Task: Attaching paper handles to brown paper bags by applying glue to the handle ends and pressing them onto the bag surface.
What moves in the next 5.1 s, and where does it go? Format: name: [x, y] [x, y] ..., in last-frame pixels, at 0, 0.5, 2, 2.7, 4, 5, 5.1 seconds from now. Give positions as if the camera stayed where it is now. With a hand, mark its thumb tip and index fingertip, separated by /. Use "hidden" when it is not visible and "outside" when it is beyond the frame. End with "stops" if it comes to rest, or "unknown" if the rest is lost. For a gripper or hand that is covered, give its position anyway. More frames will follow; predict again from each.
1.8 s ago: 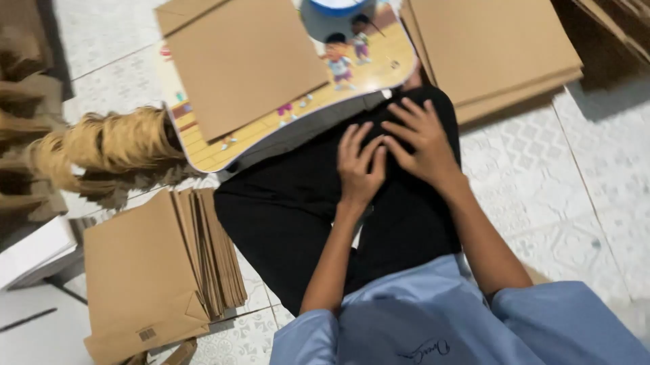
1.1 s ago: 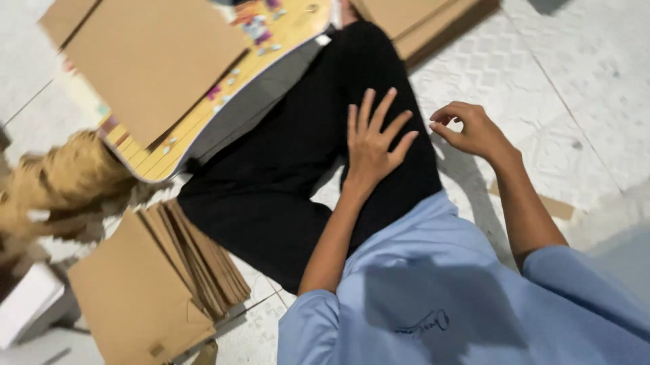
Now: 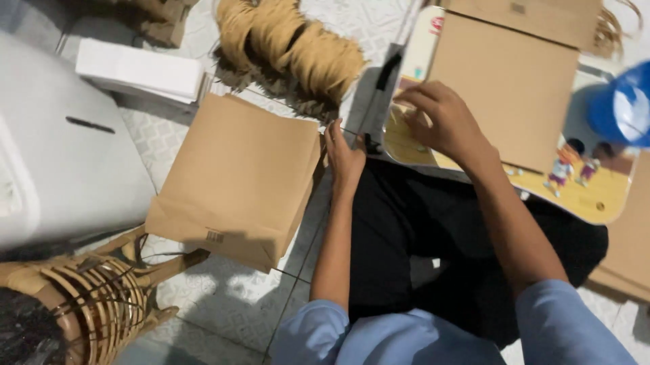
bundle of paper handles: [325, 71] [328, 75] [359, 76] [384, 113] outside outside outside
black tie string: hidden hidden hidden hidden [620, 326] [602, 320] [617, 326]
left hand: [360, 137]/[342, 119] [369, 135]/[345, 114] [366, 140]/[352, 115] [372, 160]/[309, 160] [636, 309]/[606, 255] [597, 334]/[602, 329] [606, 337]/[600, 327]
right hand: [408, 118]/[400, 98] [366, 65]/[313, 54] [390, 67]/[358, 48] [441, 131]/[429, 72] outside outside outside

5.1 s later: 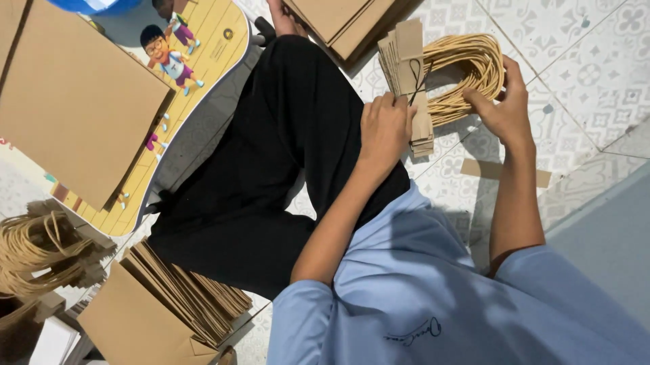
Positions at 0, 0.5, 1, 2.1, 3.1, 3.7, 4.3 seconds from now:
black tie string: [415, 81] [425, 93] [418, 108] [420, 107] [420, 88] [432, 87] [424, 93]
left hand: [412, 109]/[403, 107] [401, 113]/[405, 113] [397, 132]/[394, 130] [414, 180]/[390, 173] [408, 102]/[412, 94] [401, 116]/[388, 112] [391, 103]/[380, 105]
right hand: [471, 95]/[489, 57] [447, 89]/[447, 79] [442, 96]/[420, 86] [445, 101]/[429, 87] [444, 96]/[442, 98] [459, 82]/[458, 85] [443, 108]/[448, 100]

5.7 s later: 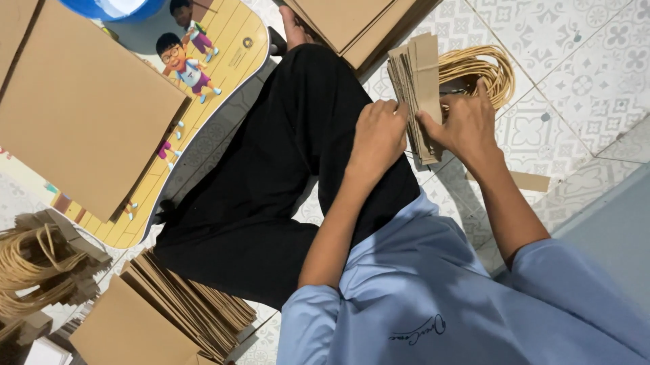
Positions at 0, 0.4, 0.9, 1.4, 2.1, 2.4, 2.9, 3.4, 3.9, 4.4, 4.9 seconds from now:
bundle of paper handles: [442, 89] [442, 89] [440, 89] [440, 69] stops
twisted paper handle with strip: hidden hidden [454, 78] [445, 76] [119, 162] [68, 177] [68, 155] [85, 155] [70, 165] [87, 145] [86, 146]
twisted paper handle with strip: hidden hidden hidden hidden hidden hidden hidden [107, 149] [87, 142] stops
left hand: [400, 122]/[403, 114] [400, 126]/[404, 119] [412, 114]/[415, 99] [431, 102]/[407, 63] [119, 203]/[63, 209] [81, 213]/[53, 208] [85, 189]/[64, 185] [113, 179]/[81, 176] [83, 188]/[69, 184] [98, 183]/[105, 171] [98, 185]/[101, 174]
right hand: [424, 116]/[444, 103] [427, 113]/[445, 102] [439, 111]/[454, 97] [431, 124]/[444, 92] [174, 120]/[121, 118] [110, 165]/[90, 162] [108, 147]/[87, 147] [122, 150]/[102, 147] [120, 155]/[89, 159] [109, 132]/[73, 125] outside

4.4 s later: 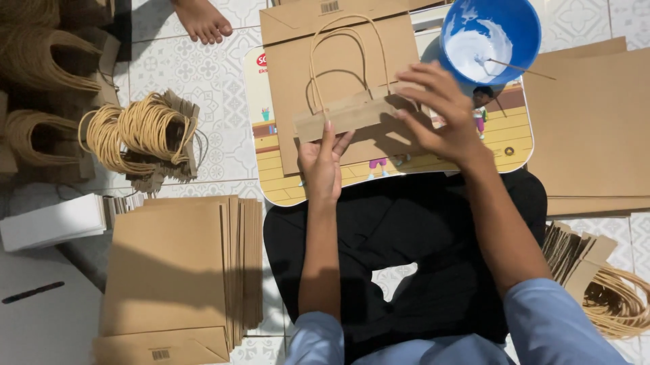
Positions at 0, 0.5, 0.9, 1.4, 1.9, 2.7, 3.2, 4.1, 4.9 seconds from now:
thin glue stick: [519, 69] [519, 69] [509, 64] [511, 57] [513, 54] [495, 57] [488, 60] [494, 60] [496, 51]
left hand: [327, 127]/[330, 119] [328, 129]/[328, 120] [328, 130]/[327, 121] [332, 131]/[333, 128] [334, 132]/[325, 116] [330, 128]/[299, 117] [328, 127]/[297, 117] [331, 130]/[302, 121] [335, 134]/[304, 127]
right hand: [397, 117]/[395, 96] [525, 67]/[553, 52] [515, 74]/[530, 62] [529, 54]/[540, 53] [535, 53]/[546, 56] [514, 60]/[525, 59] [508, 64]/[520, 55] [509, 66]/[526, 55] [515, 46]/[527, 41]

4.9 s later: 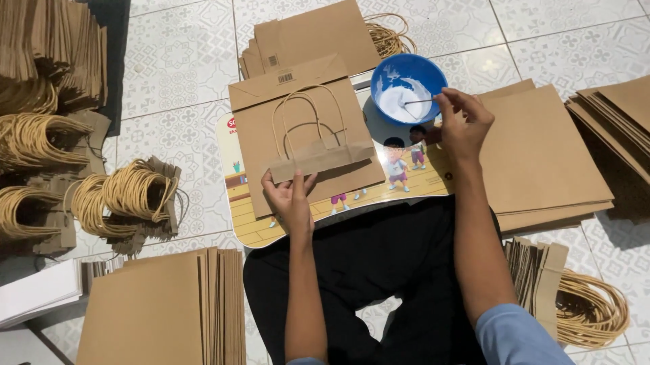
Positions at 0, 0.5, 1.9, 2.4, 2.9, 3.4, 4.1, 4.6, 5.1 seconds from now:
twisted paper handle with strip: [319, 145] [324, 145] [327, 147] [327, 143] [329, 145] stops
thin glue stick: [425, 100] [437, 103] [451, 88] [447, 95] [448, 97] [449, 101] [455, 98] [473, 97] [473, 97]
right hand: [434, 95]/[441, 91] [445, 96]/[445, 88] [461, 81]/[470, 72] [457, 89]/[464, 79] [460, 92]/[466, 85] [466, 93]/[468, 87] [486, 91]/[492, 90] [505, 95]/[506, 97] [506, 95]/[504, 100]

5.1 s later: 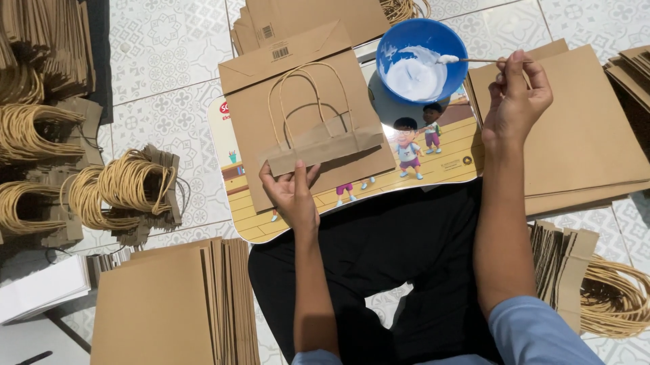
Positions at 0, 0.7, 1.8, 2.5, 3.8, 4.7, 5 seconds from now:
twisted paper handle with strip: [321, 134] [321, 133] [328, 129] [334, 123] [332, 123] stops
thin glue stick: [477, 60] [470, 63] [455, 70] [356, 135] [371, 122] [381, 122] [378, 127]
left hand: [300, 166]/[271, 159] [300, 167]/[271, 159] [305, 169]/[278, 160] [311, 165]/[291, 156] [304, 167]/[287, 158] [304, 170]/[286, 160] [303, 171]/[284, 163]
right hand: [517, 54]/[514, 59] [511, 57]/[513, 58] [499, 64]/[506, 56] [387, 119]/[391, 111] [401, 110]/[408, 101] [414, 106]/[420, 101] [411, 109]/[418, 104]

